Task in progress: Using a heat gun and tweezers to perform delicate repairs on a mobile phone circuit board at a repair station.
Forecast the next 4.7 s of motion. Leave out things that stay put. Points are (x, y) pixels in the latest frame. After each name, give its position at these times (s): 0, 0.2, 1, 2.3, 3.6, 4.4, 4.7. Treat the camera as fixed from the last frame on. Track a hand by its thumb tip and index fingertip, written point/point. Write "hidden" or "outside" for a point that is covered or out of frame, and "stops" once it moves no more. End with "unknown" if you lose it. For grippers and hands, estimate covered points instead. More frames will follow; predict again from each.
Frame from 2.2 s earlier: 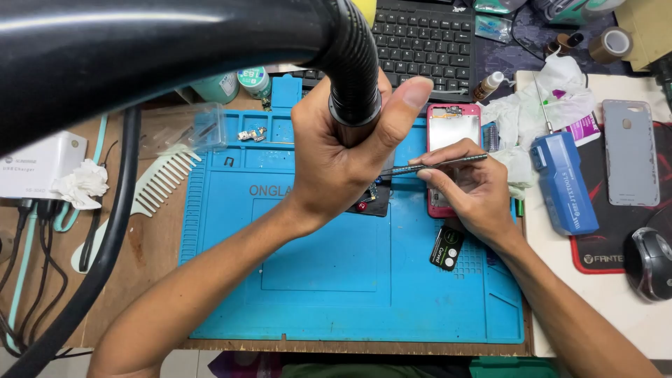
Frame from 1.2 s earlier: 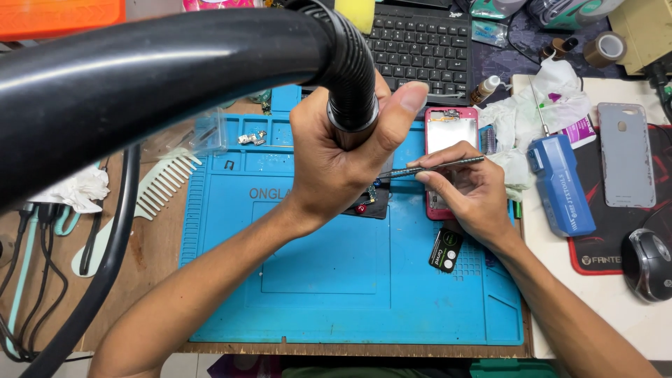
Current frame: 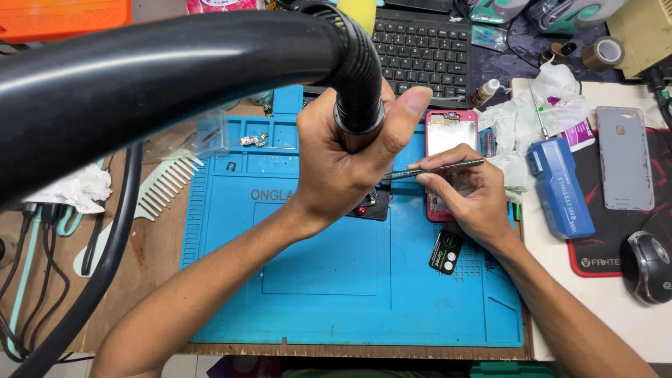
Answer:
black hot air gun with hose: (359, 113) (358, 114) (360, 115) (357, 113) (335, 95) stops
left hand: (419, 103)/(377, 139) (420, 101)/(373, 142) (423, 101)/(357, 152) (419, 100)/(374, 141) (394, 74)/(363, 115) (395, 80)/(364, 125) (393, 79)/(362, 121)

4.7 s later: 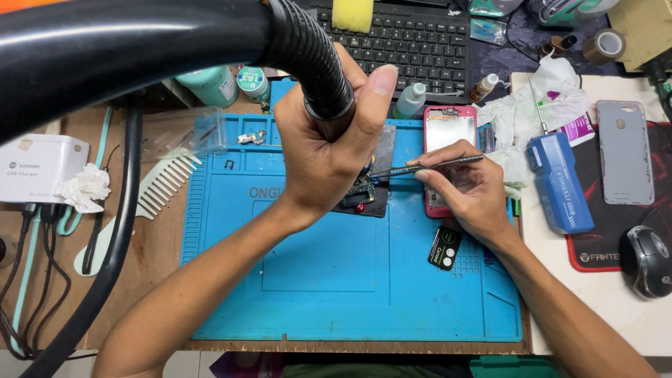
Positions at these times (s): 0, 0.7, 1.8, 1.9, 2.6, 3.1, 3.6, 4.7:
black hot air gun with hose: (329, 99) (326, 104) (328, 119) (331, 120) (322, 121) (315, 115) (327, 121) (326, 115)
left hand: (387, 78)/(357, 119) (387, 82)/(357, 126) (386, 94)/(354, 137) (388, 95)/(359, 139) (382, 95)/(351, 138) (375, 87)/(344, 132) (383, 94)/(353, 136) (382, 87)/(348, 134)

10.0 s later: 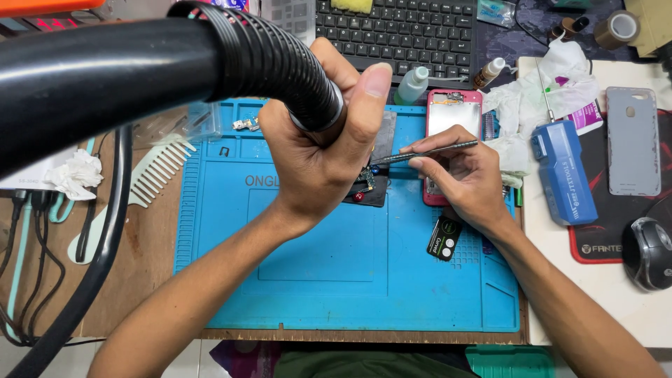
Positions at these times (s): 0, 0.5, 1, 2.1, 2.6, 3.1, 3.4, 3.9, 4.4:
black hot air gun with hose: (317, 106) (318, 105) (315, 107) (312, 108) (149, 134) (23, 148) (12, 154) (23, 151) (31, 147)
dark metal tweezers: (423, 153) (424, 153) (424, 153) (426, 152) (410, 150) (303, 132) (291, 124) (291, 124) (299, 124)
left hand: (380, 71)/(342, 123) (380, 70)/(342, 122) (378, 74)/(341, 122) (376, 74)/(339, 122) (203, 83)/(204, 116) (19, 84)/(64, 116) (18, 93)/(68, 128) (28, 93)/(72, 125) (42, 89)/(84, 120)
right hand: (412, 160)/(415, 151) (412, 159)/(416, 150) (413, 159)/(415, 150) (414, 158)/(419, 149) (400, 158)/(406, 145) (292, 143)/(297, 132) (281, 135)/(287, 126) (281, 135)/(285, 124) (287, 134)/(294, 126)

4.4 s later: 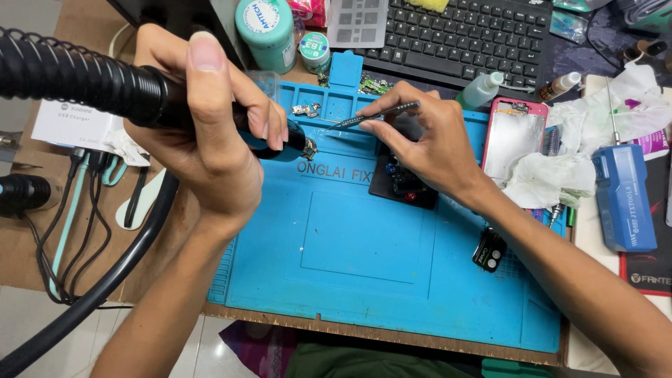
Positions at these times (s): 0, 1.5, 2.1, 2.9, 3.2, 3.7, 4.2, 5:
black hot air gun with hose: (173, 101) (452, 104) (447, 102) (447, 103) (446, 102) (449, 104) stops
dark metal tweezers: (375, 116) (488, 186) stops
left hand: (204, 42)/(216, 80) (528, 74)/(470, 122) (528, 74)/(475, 115) (526, 76)/(473, 120) (524, 72)/(470, 117) (529, 74)/(473, 120) (524, 74)/(467, 120) (525, 78)/(462, 125)
right hand: (360, 124)/(370, 116) (472, 187)/(483, 182) stops

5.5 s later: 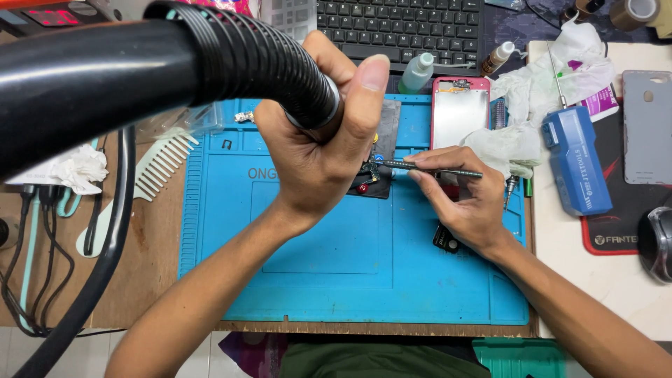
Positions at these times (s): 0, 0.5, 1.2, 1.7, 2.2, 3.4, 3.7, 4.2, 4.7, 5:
dark metal tweezers: (428, 169) (427, 170) (435, 150) (428, 142) stops
right hand: (412, 173)/(421, 167) (413, 173)/(421, 166) (426, 157)/(429, 146) (421, 147)/(426, 137) (417, 146)/(420, 135) stops

